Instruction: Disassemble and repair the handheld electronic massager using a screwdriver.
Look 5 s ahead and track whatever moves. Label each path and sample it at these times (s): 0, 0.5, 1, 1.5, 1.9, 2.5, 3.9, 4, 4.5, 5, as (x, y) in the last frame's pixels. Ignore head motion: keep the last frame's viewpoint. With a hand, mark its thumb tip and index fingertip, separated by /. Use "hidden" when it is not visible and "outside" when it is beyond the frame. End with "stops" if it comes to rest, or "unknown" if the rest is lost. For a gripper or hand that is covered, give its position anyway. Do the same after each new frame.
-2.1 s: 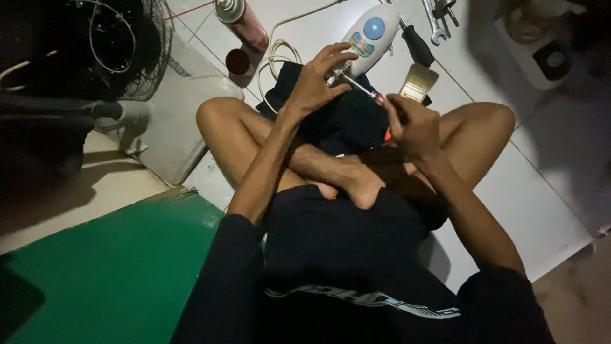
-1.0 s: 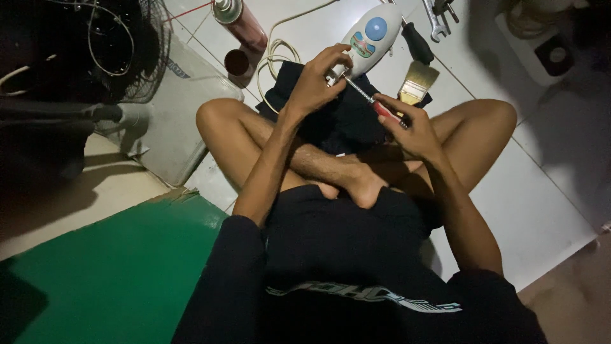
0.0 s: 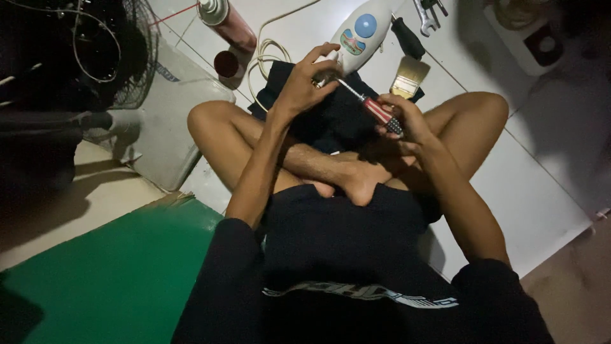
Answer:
red-handled screwdriver: (369, 104) (365, 92) (363, 98) (366, 92) (363, 97) (365, 90) stops
left hand: (336, 81)/(341, 71) (333, 75)/(337, 58) (332, 76)/(340, 50) (333, 75)/(339, 53) (334, 74)/(340, 55) (329, 71)/(338, 49) (330, 72)/(337, 57) (331, 72)/(337, 57) (329, 72)/(337, 49) (330, 72)/(338, 54)
right hand: (381, 97)/(377, 103) (372, 105)/(377, 94) (372, 97)/(368, 103) (371, 105)/(377, 94) (368, 95)/(364, 104) (370, 99)/(371, 96) (366, 106)/(378, 97) (366, 100)/(376, 98) (363, 100)/(382, 87) (367, 93)/(374, 102)

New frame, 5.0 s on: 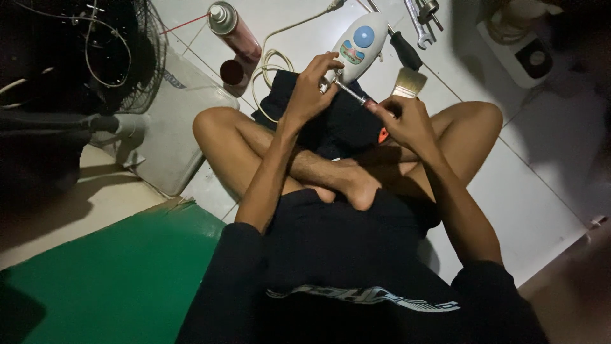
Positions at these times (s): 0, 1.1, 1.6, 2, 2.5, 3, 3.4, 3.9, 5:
right hand: (370, 104)/(376, 113) (361, 116)/(381, 107) (371, 103)/(373, 111) (364, 115)/(381, 109) (363, 113)/(375, 103) (364, 109)/(370, 116) (361, 119)/(375, 112) (361, 110)/(367, 119) (352, 121)/(367, 104)

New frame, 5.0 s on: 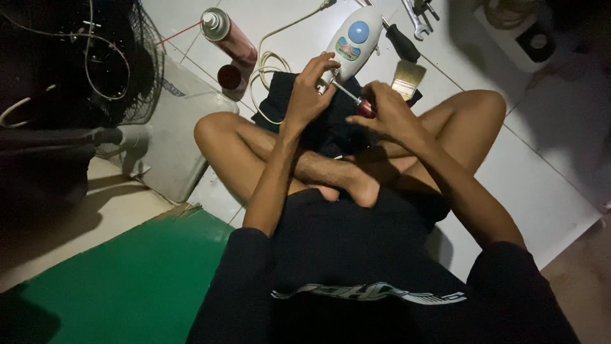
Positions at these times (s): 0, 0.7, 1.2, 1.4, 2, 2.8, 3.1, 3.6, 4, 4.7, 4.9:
right hand: (348, 118)/(363, 99) (357, 100)/(369, 99) (357, 104)/(370, 101) (358, 100)/(367, 107) (359, 100)/(373, 98) (355, 103)/(374, 100) (355, 103)/(372, 100) (352, 108)/(367, 105) (352, 112)/(369, 97) (352, 104)/(361, 108) (356, 105)/(354, 100)

